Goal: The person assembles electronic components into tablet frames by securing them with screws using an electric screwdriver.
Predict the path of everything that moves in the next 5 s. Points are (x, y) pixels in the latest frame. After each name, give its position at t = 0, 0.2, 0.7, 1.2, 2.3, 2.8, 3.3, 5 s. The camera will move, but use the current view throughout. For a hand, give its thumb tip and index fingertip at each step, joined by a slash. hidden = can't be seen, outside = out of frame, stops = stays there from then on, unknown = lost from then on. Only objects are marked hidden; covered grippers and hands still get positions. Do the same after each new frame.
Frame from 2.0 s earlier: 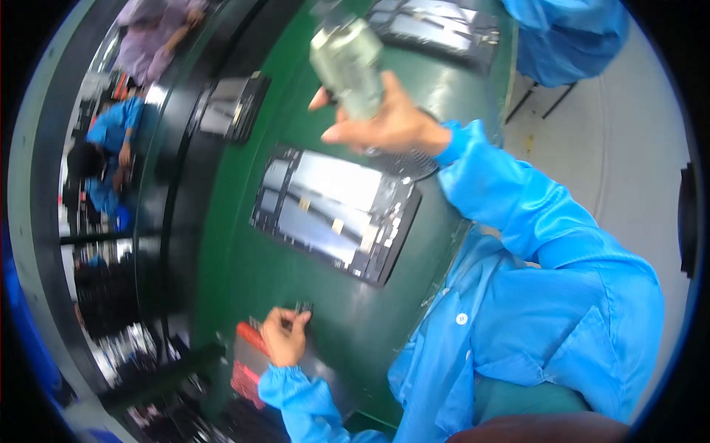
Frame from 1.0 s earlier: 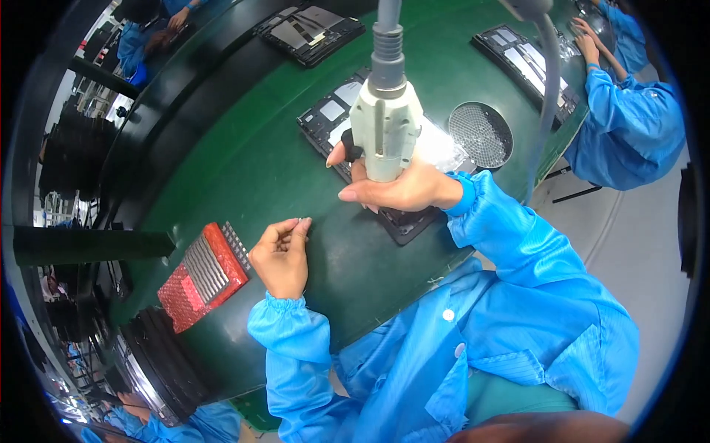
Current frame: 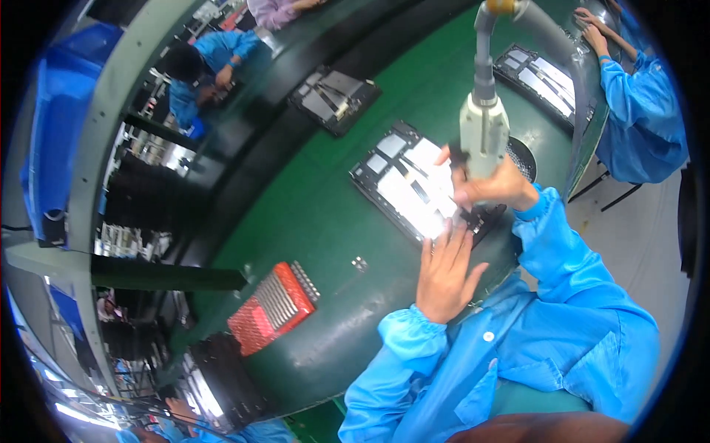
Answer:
white electric screwdriver: (484, 135) (520, 171) (533, 187) (424, 150) (347, 198) (392, 131) (422, 116) (414, 113)
black tablet frame: (424, 188) (422, 191) (407, 200) (289, 179) hidden hidden hidden hidden
black tablet frame: (335, 100) (335, 100) (335, 100) (335, 100) (301, 122) (413, 122) hidden (385, 215)
left hand: (475, 262)/(466, 231) (450, 262)/(437, 231) (428, 265)/(414, 233) (287, 234)/(271, 213) (284, 165)/(277, 139) (374, 193)/(364, 163) unknown
right hand: (462, 197)/(443, 153) (515, 239)/(482, 205) (534, 265)/(496, 249) (424, 217)/(392, 178) (372, 231)/(354, 210) (399, 180)/(384, 150) (424, 167)/(403, 131) (424, 163)/(403, 127)

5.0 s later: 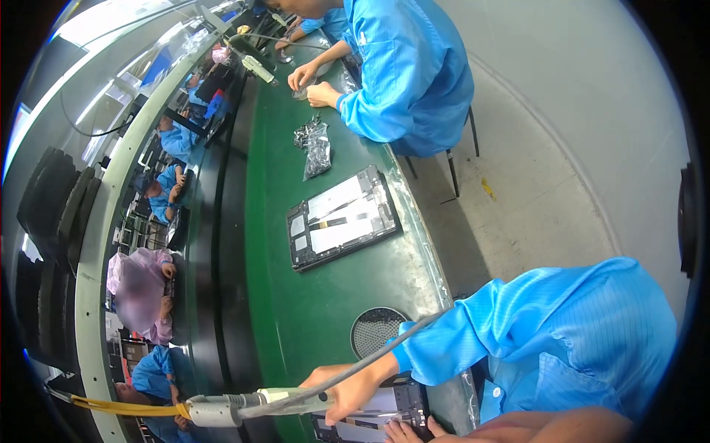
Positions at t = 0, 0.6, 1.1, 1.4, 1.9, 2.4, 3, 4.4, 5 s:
white electric screwdriver: (294, 401) (282, 333) (290, 314) (292, 323) (296, 331) (291, 325) (314, 328) (301, 424) (306, 424)
black tablet frame: (372, 414) (364, 405) (359, 404) (358, 402) (361, 403) (353, 405) stops
left hand: (419, 431)/(399, 420) (431, 410)/(402, 414) (426, 405)/(398, 408) (425, 404)/(397, 407) (426, 406)/(397, 407) outside (389, 441)/outside (418, 415)/(381, 422) (417, 412)/(380, 420)
right hand: (334, 422)/(301, 411) (314, 378)/(291, 363) (314, 357)/(296, 344) (317, 361)/(300, 350) (321, 366)/(305, 355) (318, 365)/(299, 354) (314, 357)/(275, 323) outside outside

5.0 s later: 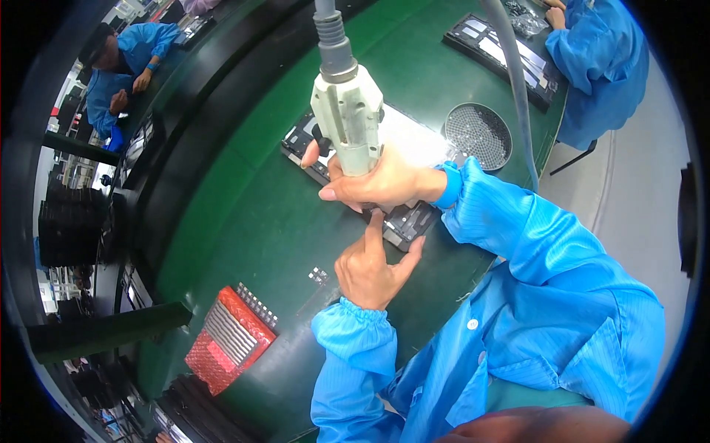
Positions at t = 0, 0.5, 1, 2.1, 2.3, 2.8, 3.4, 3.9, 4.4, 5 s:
white electric screwdriver: (349, 116) (346, 143) (364, 112) (458, 46) (457, 52) (486, 52) (375, 123) (350, 172) (349, 164) (370, 88)
left hand: (415, 240)/(378, 210) (417, 238)/(381, 212) (415, 241)/(378, 214) outside outside unknown
right hand: (326, 195)/(309, 167) (329, 208)/(315, 188) (334, 193)/(320, 154) (428, 86)/(424, 65) (428, 92)/(425, 73) (424, 110)/(413, 76) (344, 213)/(321, 171) (342, 235)/(318, 195) (344, 226)/(318, 189) (375, 141)/(365, 111)

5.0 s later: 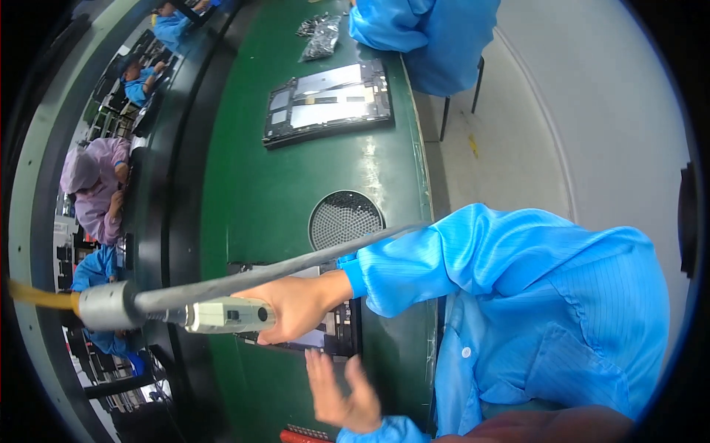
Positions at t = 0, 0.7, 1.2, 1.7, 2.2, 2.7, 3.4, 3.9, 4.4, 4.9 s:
white electric screwdriver: (231, 316) (241, 356) (327, 391) (308, 383) (285, 373) (267, 288) (257, 260) (264, 256) (268, 257) (261, 255)
black tablet frame: (297, 310) (195, 324) (203, 354) stops
black tablet frame: (327, 103) (327, 103) (327, 103) (318, 108) (211, 192) (291, 350) (311, 340) stops
small flex cable with connector: hidden hidden hidden hidden hidden hidden hidden (336, 400) (326, 413) (316, 426)
left hand: (357, 367)/(314, 363) (225, 344)/(210, 344) (332, 185)/(308, 164) (386, 136)/(349, 103) (210, 249)/(194, 224) (356, 388)/(324, 383) (365, 387)/(338, 387) (339, 405)/(330, 406) (337, 406)/(330, 408) (321, 418)/(319, 425)
right hand: (263, 348)/(241, 334) (283, 368)/(260, 358) (362, 388)/(315, 397) (376, 367)/(333, 380) (380, 372)/(324, 402) (350, 345)/(281, 355) (310, 319)/(266, 312) (309, 318)/(265, 309) (309, 323)/(265, 311) (297, 317)/(258, 302)

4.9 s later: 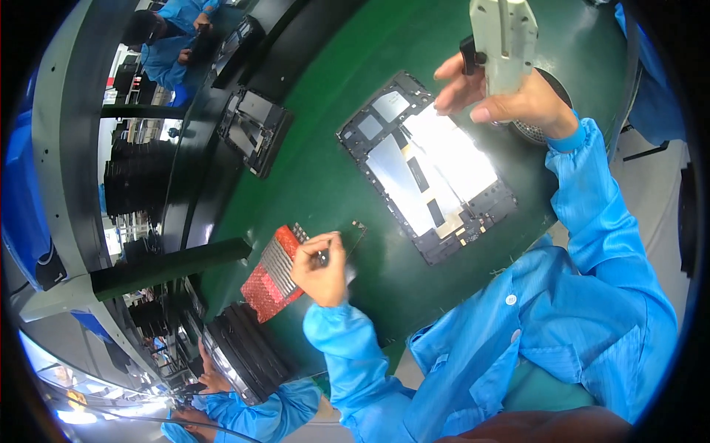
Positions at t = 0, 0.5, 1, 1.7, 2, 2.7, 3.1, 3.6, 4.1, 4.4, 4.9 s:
white electric screwdriver: (504, 42) (537, 5) (495, 23) (480, 31) (533, 56) (534, 48) (549, 34) (413, 80) (399, 96) (401, 110) (400, 113)
small flex cable with connector: (331, 241) (421, 180) (398, 195) (360, 214) (396, 219) (414, 210) (426, 211) hidden hidden hidden hidden
left hand: (343, 237)/(335, 243) (420, 189)/(418, 177) (384, 202)/(382, 193) (358, 215)/(352, 207) (388, 219)/(383, 212) (416, 208)/(409, 207) (431, 223)/(422, 209) (439, 203)/(430, 188) stops
right hand: (475, 118)/(441, 72) (498, 58)/(489, 32) (470, 71)/(463, 44) (461, 81)/(456, 56) (499, 71)/(494, 27) (491, 59)/(486, 22) (501, 52)/(492, 20) (376, 170)/(361, 130) (372, 173)/(357, 140) (376, 182)/(362, 155) (375, 175)/(362, 141)

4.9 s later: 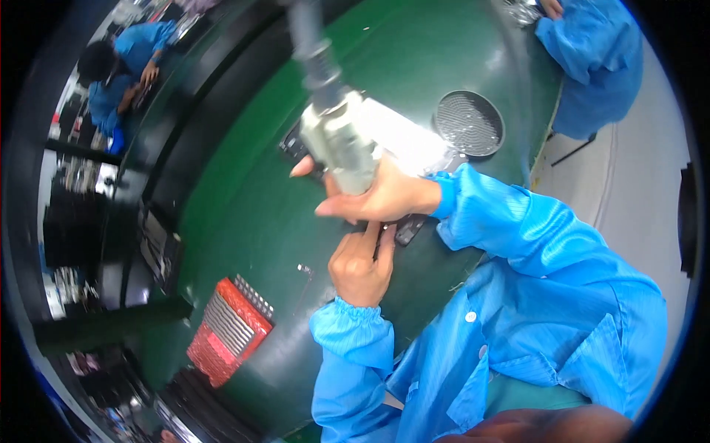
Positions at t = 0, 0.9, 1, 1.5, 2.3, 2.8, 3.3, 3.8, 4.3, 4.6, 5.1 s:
white electric screwdriver: (342, 142) (273, 195) (269, 192) (452, 20) (432, 36) (441, 31) (385, 75) (353, 114) (365, 132) (363, 130) (328, 113)
left hand: (388, 230)/(379, 218) (364, 234)/(359, 226) (364, 234)/(359, 226) (411, 227)/(391, 198) (407, 226)/(404, 214) (395, 230)/(408, 215) (412, 221)/(420, 198) (418, 222)/(425, 195) (419, 221)/(425, 198) (420, 220)/(425, 199) (422, 211)/(422, 196)
right hand: (322, 207)/(306, 175) (296, 223)/(287, 195) (298, 222)/(290, 196) (417, 58)/(414, 38) (414, 76)/(411, 57) (414, 68)/(413, 49) (343, 173)/(325, 130) (326, 197)/(306, 164) (332, 210)/(307, 158) (331, 209)/(307, 164) (308, 193)/(288, 158)

